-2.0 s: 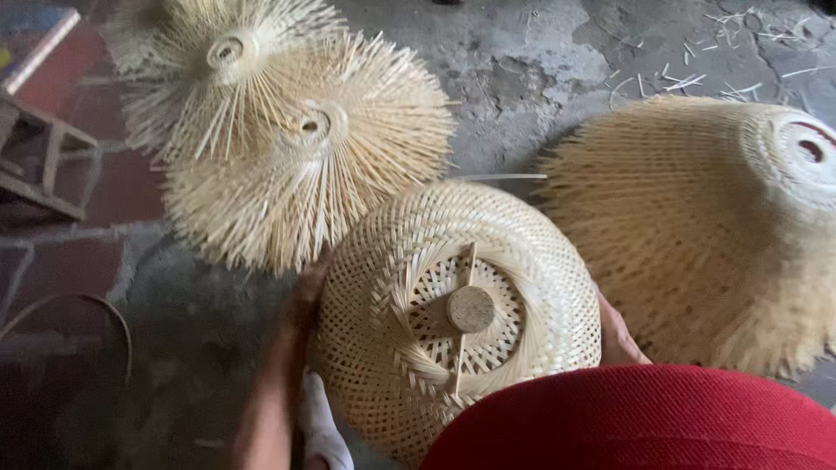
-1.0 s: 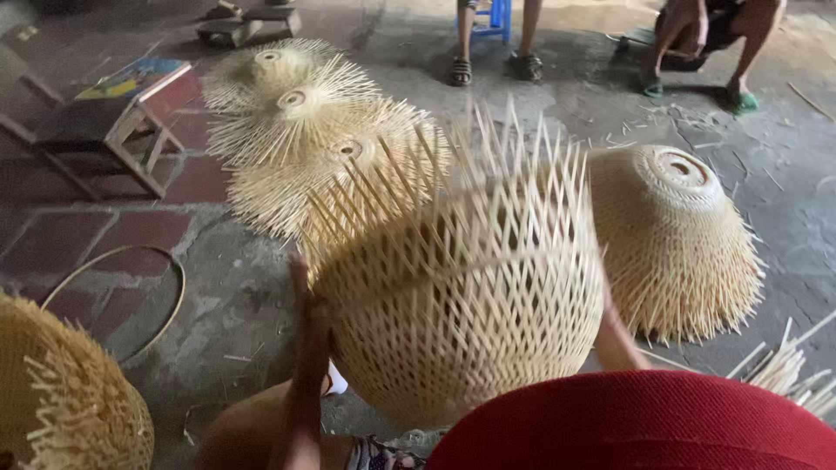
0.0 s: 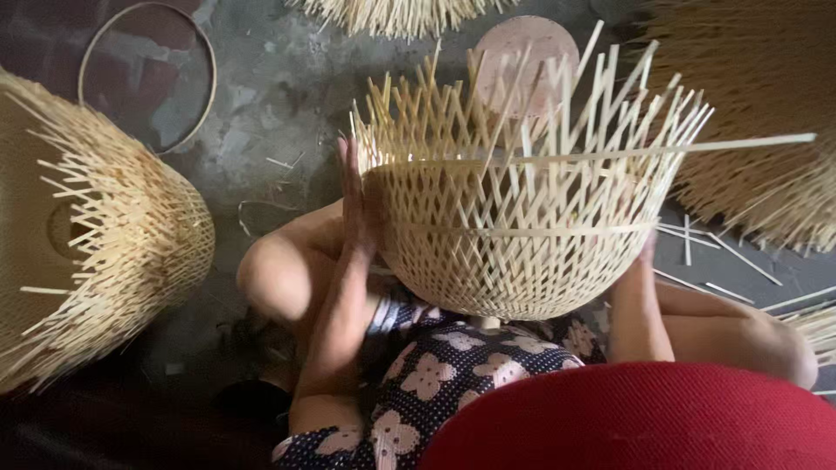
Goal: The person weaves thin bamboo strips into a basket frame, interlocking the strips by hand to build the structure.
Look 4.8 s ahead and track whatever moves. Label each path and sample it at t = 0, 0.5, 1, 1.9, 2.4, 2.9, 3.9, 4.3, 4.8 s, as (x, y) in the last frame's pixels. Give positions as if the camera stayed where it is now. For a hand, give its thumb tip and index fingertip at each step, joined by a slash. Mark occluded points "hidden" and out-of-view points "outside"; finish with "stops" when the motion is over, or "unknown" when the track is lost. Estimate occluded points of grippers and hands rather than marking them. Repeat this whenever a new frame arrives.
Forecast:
woven bamboo basket frame: (512, 202) (507, 209) (511, 210) (505, 219) (504, 220) (508, 223) (507, 221) (513, 217) (516, 211)
long thin bamboo weaving strip: (679, 149) (671, 158) (636, 168) (600, 164) (602, 165) (601, 169) (658, 179) (684, 184) (666, 162)
left hand: (397, 158)/(386, 138) (526, 222)/(503, 140) (528, 197)/(516, 142) (525, 185)/(530, 135) (534, 178)/(533, 160) (534, 192)/(531, 137) (545, 206)/(528, 113) (546, 184)/(542, 139) (542, 182)/(549, 158)
right hand: (665, 185)/(663, 181) (644, 168)/(647, 152) (683, 175)/(695, 177) (559, 180)/(565, 168) (565, 179)/(564, 165) (566, 169)/(568, 154) (595, 181)/(612, 172) (618, 189)/(626, 192) (598, 183)/(603, 166)

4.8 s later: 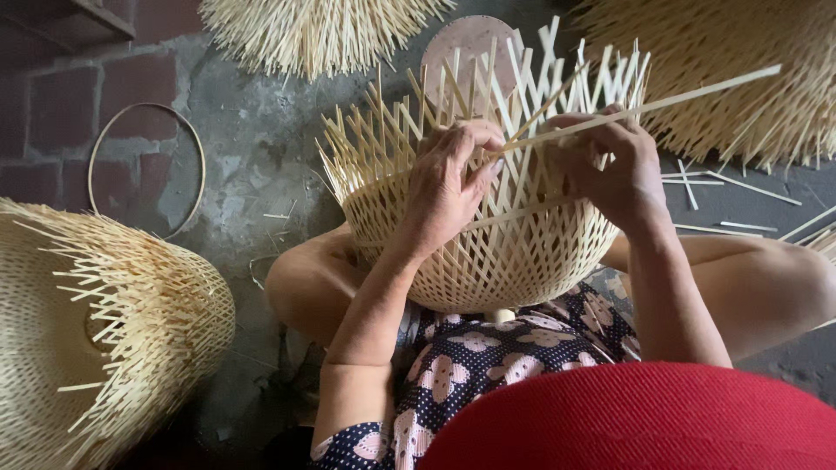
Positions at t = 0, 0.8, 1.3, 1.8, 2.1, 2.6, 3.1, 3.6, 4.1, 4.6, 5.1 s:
long thin bamboo weaving strip: (634, 110) (577, 143) (577, 139) (576, 138) (575, 137) (624, 105) (556, 134) (633, 118) (603, 130) (604, 113) (624, 125)
left hand: (500, 164)/(494, 141) (507, 168)/(506, 147) (505, 163)/(502, 140) (502, 160)/(504, 136) (500, 165)/(500, 134) (506, 170)/(497, 103) (510, 164)/(508, 136) (512, 166)/(505, 130) (513, 176)/(504, 120) (510, 175)/(485, 107) (514, 200)/(489, 128)
right hand: (559, 151)/(560, 132) (533, 161)/(544, 139) (529, 161)/(531, 132) (532, 152)/(521, 124) (555, 155)/(555, 143) (541, 181)/(544, 175) (531, 154)/(535, 143) (535, 139)/(537, 123) (570, 140)/(575, 135) (557, 150)/(569, 132) (546, 145)/(574, 140)

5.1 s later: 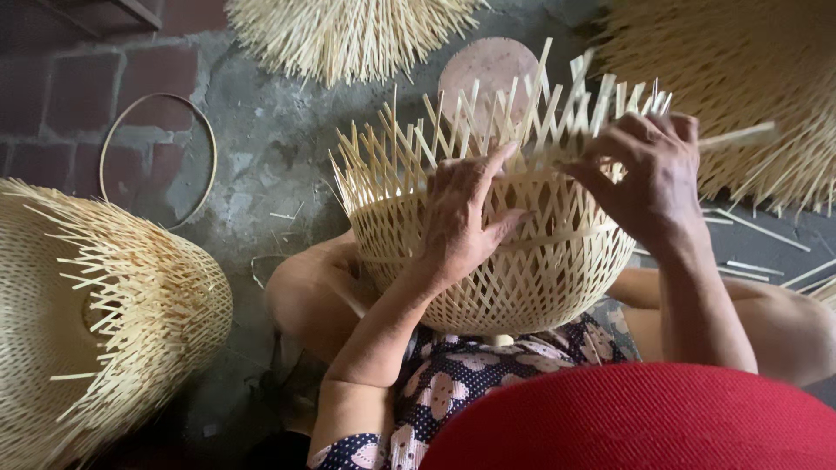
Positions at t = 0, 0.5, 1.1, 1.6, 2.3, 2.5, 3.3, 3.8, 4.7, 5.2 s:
woven bamboo basket frame: (496, 222) (499, 220) (495, 213) (497, 220) (490, 224) (479, 218) (452, 233) (474, 228) (470, 220) (466, 218)
long thin bamboo weaving strip: (640, 153) (571, 170) (566, 166) (572, 171) (633, 168) (556, 159) (588, 172) (621, 172) (621, 148) (590, 161)
left hand: (526, 219)/(508, 147) (514, 224)/(487, 175) (497, 276)/(471, 229) (526, 224)/(502, 171) (536, 228)/(530, 184) (534, 213)/(528, 181) (509, 222)/(506, 202) (509, 225)/(513, 188) (502, 207)/(501, 175) (515, 223)/(502, 177)
right hand: (562, 167)/(589, 164) (579, 166)/(596, 169) (579, 160)/(599, 166) (582, 169)/(603, 166) (540, 152)/(538, 137) (551, 139)/(553, 129) (520, 141)/(519, 123) (487, 169)/(488, 150) (479, 152)/(483, 133) (582, 153)/(591, 155)

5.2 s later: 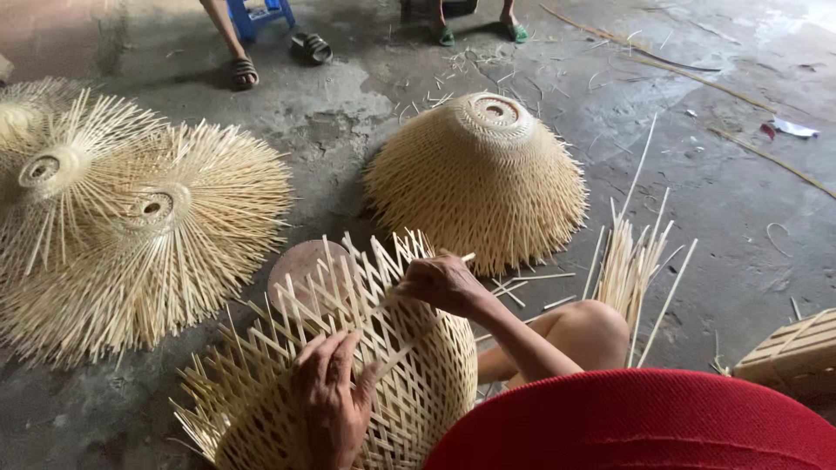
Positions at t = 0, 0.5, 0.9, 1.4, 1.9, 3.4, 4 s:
woven bamboo basket frame: (340, 379) (344, 392) (354, 379) (370, 364) (367, 365) (360, 383) (358, 381)
long thin bamboo weaving strip: (411, 290) (399, 308) (427, 278) (428, 283) (420, 278) (447, 357) (417, 275)
left hand: (379, 361)/(352, 330) (386, 368)/(357, 328) (384, 375)/(350, 330) (225, 443)/(193, 405) (239, 398)/(239, 377) (367, 351)/(354, 345) (362, 343)/(320, 306)
right hand: (403, 287)/(411, 286) (397, 293)/(401, 293) (469, 262)/(473, 254) (458, 288)/(435, 289) (455, 284)/(440, 283) (363, 342)/(377, 328) (380, 333)/(375, 318)

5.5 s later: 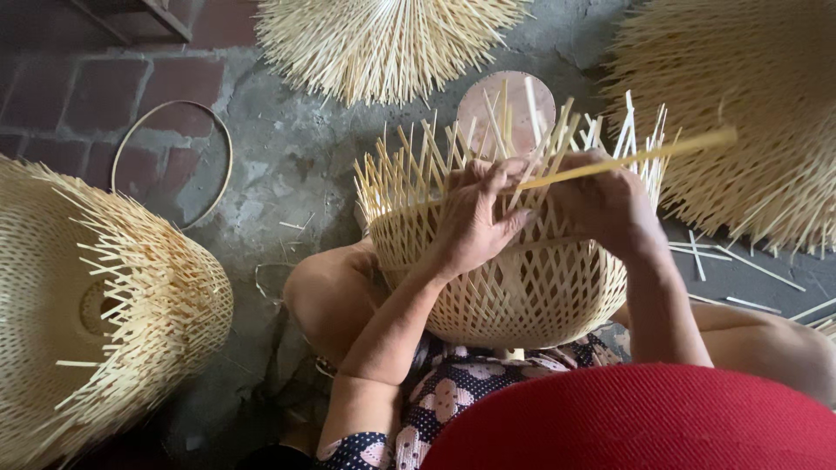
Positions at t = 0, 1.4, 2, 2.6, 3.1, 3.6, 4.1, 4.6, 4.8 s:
woven bamboo basket frame: (502, 238) (507, 243) (509, 239) (506, 241) (492, 242) (493, 244) (488, 242) (488, 227) (488, 229)
long thin bamboo weaving strip: (620, 162) (578, 194) (580, 187) (598, 185) (562, 184) (586, 191) (575, 183) (564, 175) (555, 174)
left hand: (536, 216)/(526, 161) (543, 232)/(515, 150) (515, 210)/(508, 179) (522, 218)/(523, 185) (511, 222)/(510, 202) (520, 221)/(526, 203) (499, 213)/(520, 206) (491, 210)/(498, 190) (490, 203)/(499, 187)
right hand: (560, 185)/(562, 178) (586, 177)/(589, 180) (587, 186)/(599, 179) (609, 178)/(629, 167) (541, 185)/(535, 163) (540, 192)/(542, 167) (526, 193)/(518, 171) (502, 180)/(505, 162) (558, 165)/(573, 147)

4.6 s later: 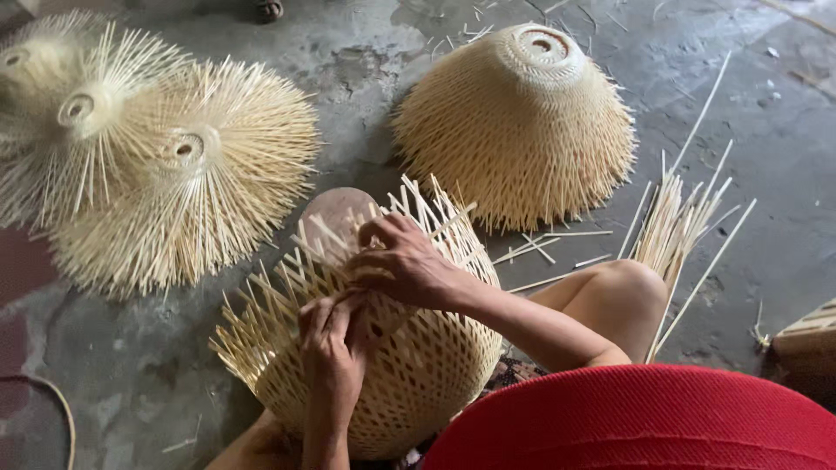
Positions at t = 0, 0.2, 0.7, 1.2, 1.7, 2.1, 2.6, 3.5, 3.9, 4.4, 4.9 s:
woven bamboo basket frame: (366, 333) (365, 337) (389, 316) (380, 324) (379, 322) (379, 326) (379, 313) (380, 334) stops
long thin bamboo weaving strip: (405, 257) (397, 261) (433, 255) (437, 245) (440, 241) (430, 265) (443, 236) (434, 245) (453, 264) (436, 248) (427, 261)
left hand: (361, 317)/(357, 298) (356, 312)/(356, 295) (379, 302)/(372, 281) (384, 296)/(371, 268) (389, 295)/(373, 279) (393, 301)/(379, 276) (403, 282)/(394, 264) (397, 292)/(366, 255) (404, 291)/(389, 272) (401, 287)/(385, 262) (398, 290)/(379, 252)
right hand: (357, 286)/(352, 270) (396, 252)/(399, 233) (445, 251)/(451, 244) (459, 236)/(474, 233) (446, 258)/(440, 244) (408, 285)/(407, 278) (445, 264)/(448, 260) (425, 294)/(418, 285) (413, 275)/(408, 268) (416, 279)/(415, 259) (394, 262)/(389, 252)

